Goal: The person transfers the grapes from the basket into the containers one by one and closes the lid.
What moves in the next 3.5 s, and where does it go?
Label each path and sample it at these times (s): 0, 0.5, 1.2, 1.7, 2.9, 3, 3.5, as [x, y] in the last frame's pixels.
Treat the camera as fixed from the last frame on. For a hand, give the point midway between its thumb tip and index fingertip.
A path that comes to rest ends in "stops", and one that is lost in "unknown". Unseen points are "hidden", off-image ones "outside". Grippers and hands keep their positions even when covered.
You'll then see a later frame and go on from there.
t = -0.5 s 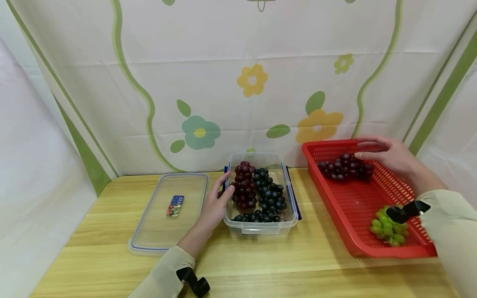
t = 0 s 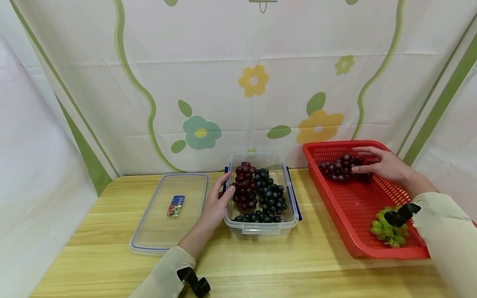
dark red grape bunch: [347, 168] [346, 171] [343, 173] [345, 175] [348, 156] [347, 154] [344, 143]
right hand: [355, 159] [352, 164] [342, 174] [343, 175] [358, 151] [359, 148] [354, 138]

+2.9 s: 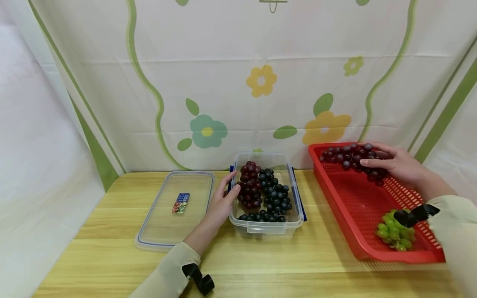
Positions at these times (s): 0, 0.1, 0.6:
dark red grape bunch: [354, 158] [353, 156] [351, 145]
right hand: [365, 153] [366, 150] [361, 140]

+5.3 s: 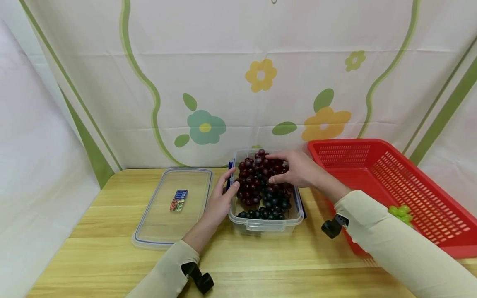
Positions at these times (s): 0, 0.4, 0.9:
right hand: [268, 168] [269, 166] [288, 151]

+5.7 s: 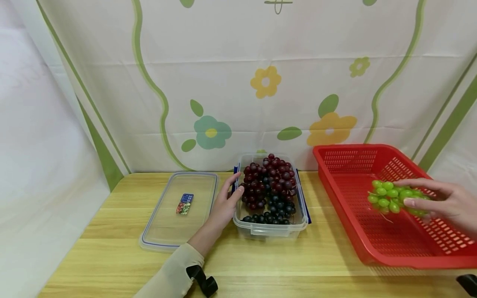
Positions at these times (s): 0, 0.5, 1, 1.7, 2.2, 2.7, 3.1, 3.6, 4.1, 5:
green grape bunch: [397, 199] [360, 178] [317, 174] [274, 192] [269, 200] [268, 207] [269, 209] [275, 209] stops
right hand: [401, 193] [366, 172] [319, 168] [272, 187] [264, 196] [261, 206] [268, 208] [275, 200] [264, 185] [206, 170]

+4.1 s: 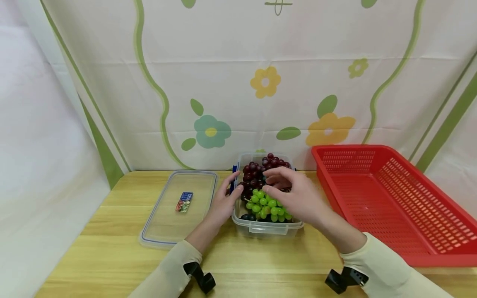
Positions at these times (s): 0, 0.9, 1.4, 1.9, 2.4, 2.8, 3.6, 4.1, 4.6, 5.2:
clear plastic lid with blue trim: [181, 207] [181, 207] [181, 207] [178, 208] [176, 210] [174, 208] [178, 180] [191, 163] [212, 170] [240, 167]
left hand: [239, 178] [178, 169] [146, 184] [148, 190] [144, 192] [141, 190] [146, 175] [153, 155] [175, 156] [202, 159]
right hand: [263, 183] [206, 169] [195, 189] [194, 198] [192, 198] [191, 196] [211, 167] [228, 146] [249, 137] [275, 140]

